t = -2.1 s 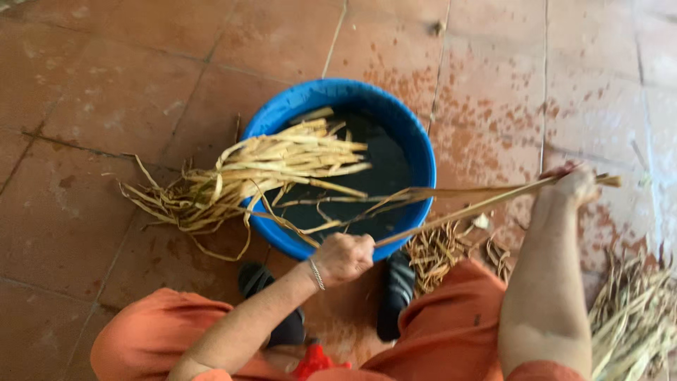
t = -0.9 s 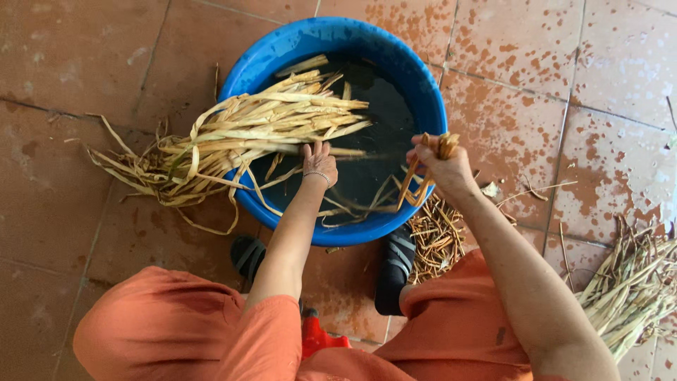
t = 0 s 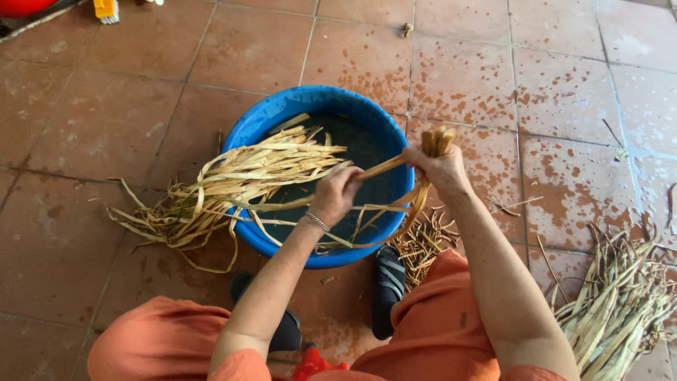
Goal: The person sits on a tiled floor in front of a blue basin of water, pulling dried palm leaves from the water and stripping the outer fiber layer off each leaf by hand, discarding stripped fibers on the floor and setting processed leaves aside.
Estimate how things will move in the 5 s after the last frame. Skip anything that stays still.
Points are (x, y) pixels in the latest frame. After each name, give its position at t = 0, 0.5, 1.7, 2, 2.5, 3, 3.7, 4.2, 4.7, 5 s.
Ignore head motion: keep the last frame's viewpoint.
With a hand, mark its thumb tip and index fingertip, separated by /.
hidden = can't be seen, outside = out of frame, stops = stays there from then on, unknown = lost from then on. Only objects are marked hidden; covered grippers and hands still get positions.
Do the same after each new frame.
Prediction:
bunch of wet brown palm leaves: (425, 175) (401, 171) (385, 178) (380, 180) (394, 171) (409, 163) (406, 166) (432, 158) (443, 176) (448, 181)
single dried palm leaf: (333, 190) (316, 179) (338, 196) (338, 204) (336, 188) (350, 196) (364, 184) (361, 204) (385, 222) (400, 228)
left hand: (360, 180)/(361, 171) (341, 170)/(342, 169) (371, 186)/(373, 166) (368, 177)/(369, 168) (359, 164)/(364, 156) (372, 182)/(375, 173) (394, 161)/(399, 174) (412, 180)/(408, 183) (414, 213)/(407, 213) (414, 228)/(408, 231)
right hand: (407, 152)/(411, 153) (388, 169)/(390, 166) (375, 173)/(376, 169) (372, 173)/(374, 170) (374, 157)/(374, 157) (397, 131)/(392, 137) (406, 127)/(398, 138) (456, 117)/(450, 119) (487, 130)/(482, 132) (508, 131)/(505, 136)

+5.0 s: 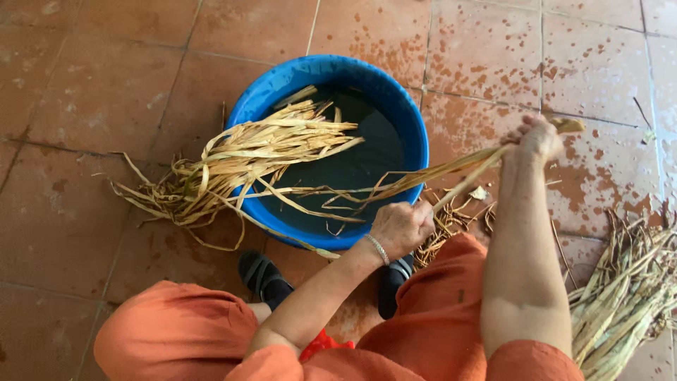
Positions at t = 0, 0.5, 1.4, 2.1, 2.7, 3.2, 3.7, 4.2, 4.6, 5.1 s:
bunch of wet brown palm leaves: (465, 164) (478, 172) (478, 164) (427, 170) (419, 150) (431, 131) (452, 139) (470, 139) (460, 130) (461, 138)
pile of pale dried palm leaves: (245, 157) (245, 157) (245, 157) (245, 157) (245, 157) (245, 157) (245, 157) (245, 157) (242, 154) (260, 174)
single dried palm leaf: (418, 217) (432, 224) (383, 208) hidden hidden hidden hidden hidden hidden hidden
single dried palm leaf: hidden hidden (309, 181) (334, 133) (372, 162) (386, 174) (384, 193) (407, 178) hidden hidden
left hand: (431, 216)/(424, 219) (389, 256)/(384, 256) (315, 203)/(316, 202) (324, 151)/(332, 138) (388, 140)/(394, 140) (411, 142)/(413, 142) (387, 195)/(385, 196) (324, 213)/(321, 213) (278, 163)/(262, 130) (280, 199)/(276, 188)
right hand: (536, 112)/(533, 117) (600, 150)/(592, 147) (552, 123)/(545, 128) (410, 123)/(407, 127) (401, 121)/(395, 119) (439, 97)/(441, 101) (534, 75)/(529, 87) (563, 88)/(552, 92) (506, 76)/(502, 83) (467, 85)/(462, 99)

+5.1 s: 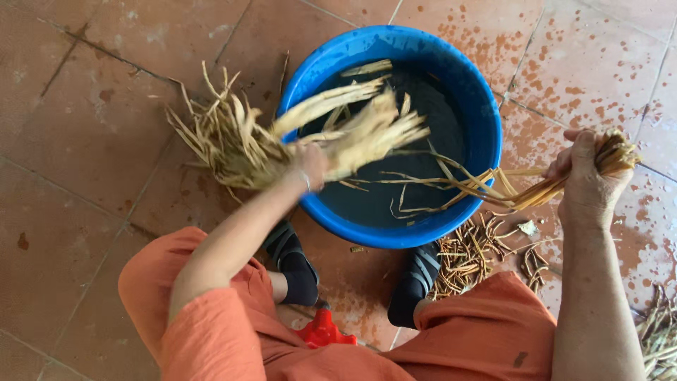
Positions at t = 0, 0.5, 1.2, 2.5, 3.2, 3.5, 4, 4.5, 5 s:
bunch of wet brown palm leaves: (550, 186) (539, 198) (547, 191) (473, 167) (450, 160) (459, 156) (430, 162) (435, 157) (430, 163)
pile of pale dried palm leaves: (307, 148) (307, 152) (295, 149) (287, 172) stops
single dried palm leaf: hidden hidden hidden (427, 139) (397, 116) (409, 144) (398, 122) (402, 132) (400, 144)
left hand: (319, 179)/(318, 166) (310, 152)/(318, 124) (311, 189)/(302, 150) (422, 155)/(423, 123) (382, 110)/(391, 102) (390, 143)/(392, 151) (386, 117)/(383, 107) (396, 134)/(396, 143) (390, 143)/(389, 141)
right hand: (584, 131)/(569, 143) (549, 146)/(545, 152) (582, 143)/(575, 142) (493, 117)/(498, 115) (433, 152)/(438, 143) (457, 149)/(455, 136) (423, 155)/(427, 133) (429, 150)/(434, 137) (421, 158)/(427, 147)

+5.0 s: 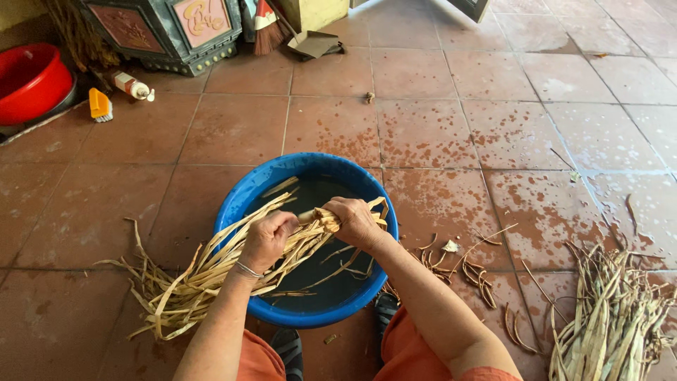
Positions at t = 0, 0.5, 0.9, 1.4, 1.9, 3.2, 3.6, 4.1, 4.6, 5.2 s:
bunch of wet brown palm leaves: (329, 221) (327, 224) (328, 225) (333, 218) (360, 218) (373, 207) (389, 205) (438, 218) (452, 217) (410, 207)
single dried palm leaf: (303, 218) (308, 228) (310, 228) (305, 216) (333, 206) (354, 227) (365, 228) (394, 256) hidden hidden
left hand: (296, 220)/(295, 219) (317, 233)/(319, 218) (320, 227)/(319, 219) (308, 209)/(313, 207) (324, 211)/(332, 210) (360, 212)/(363, 225) (376, 228)/(372, 237) (360, 284)/(354, 288) (284, 303)/(289, 299) (317, 258)/(319, 255)
right hand: (322, 221)/(321, 212) (321, 224)/(321, 216) (325, 226)/(323, 216) (316, 213)/(318, 210) (348, 178)/(349, 179) (372, 170)/(370, 174) (411, 165)/(412, 165) (497, 176)/(492, 179) (533, 170)/(521, 172) (408, 171)/(418, 169)

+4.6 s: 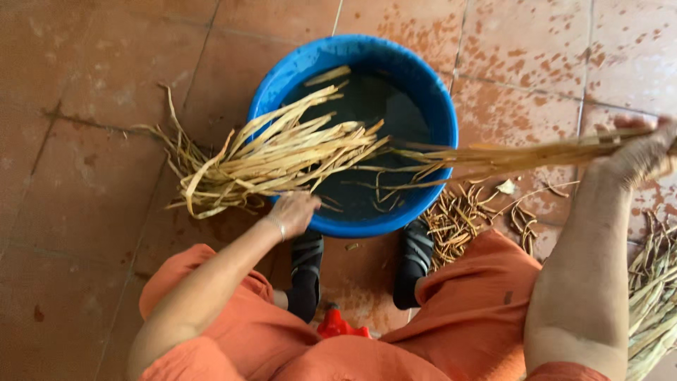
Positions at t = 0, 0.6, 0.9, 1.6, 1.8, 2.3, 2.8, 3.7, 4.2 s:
bunch of wet brown palm leaves: (529, 157) (487, 137) (458, 149) (453, 119) (448, 126) (421, 126) (432, 124) (415, 123) (413, 120)
single dried palm leaf: hidden (355, 157) (378, 123) (385, 125) (395, 136) (387, 126) (372, 107) (360, 101) (367, 116)
left hand: (312, 209)/(317, 206) (353, 168)/(355, 166) (369, 132)/(375, 127) (368, 140)/(376, 125) (389, 141)/(397, 128) (403, 102)/(401, 118) (364, 111)/(370, 100) (351, 103)/(346, 91) (366, 114)/(366, 116)
right hand: outside/(666, 117) (502, 87)/(519, 85) (467, 98)/(466, 97) (468, 73)/(458, 62) (443, 79)/(444, 76) (404, 89)/(398, 83) (409, 109)/(408, 107) (389, 117)/(391, 115) (391, 118)/(399, 113)

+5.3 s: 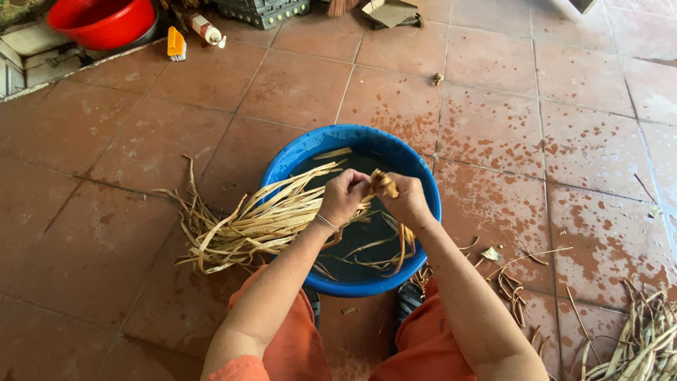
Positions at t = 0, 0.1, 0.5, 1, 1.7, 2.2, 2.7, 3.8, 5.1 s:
bunch of wet brown palm leaves: (388, 190) (401, 189) (412, 193) (400, 193) (395, 195) (393, 197) (385, 200) (367, 209) (397, 212)
single dried palm leaf: (362, 190) (363, 187) (356, 183) (349, 185) (353, 180) (357, 194) (358, 194) (345, 203) (361, 199)
left hand: (369, 181)/(369, 181) (367, 181)/(365, 177) (349, 187)/(354, 170) (343, 189)/(346, 169) (348, 181)/(346, 186) (355, 190)/(353, 198) (364, 194)/(370, 188) (349, 199)/(347, 200) (359, 200)/(362, 197)
right hand: (376, 187)/(378, 186) (383, 179)/(386, 179) (391, 177)/(393, 162) (384, 188)/(388, 187) (376, 188)/(377, 182) (375, 191)/(380, 187) (371, 197)/(374, 189) (367, 228)/(361, 206) (394, 173)/(389, 166)

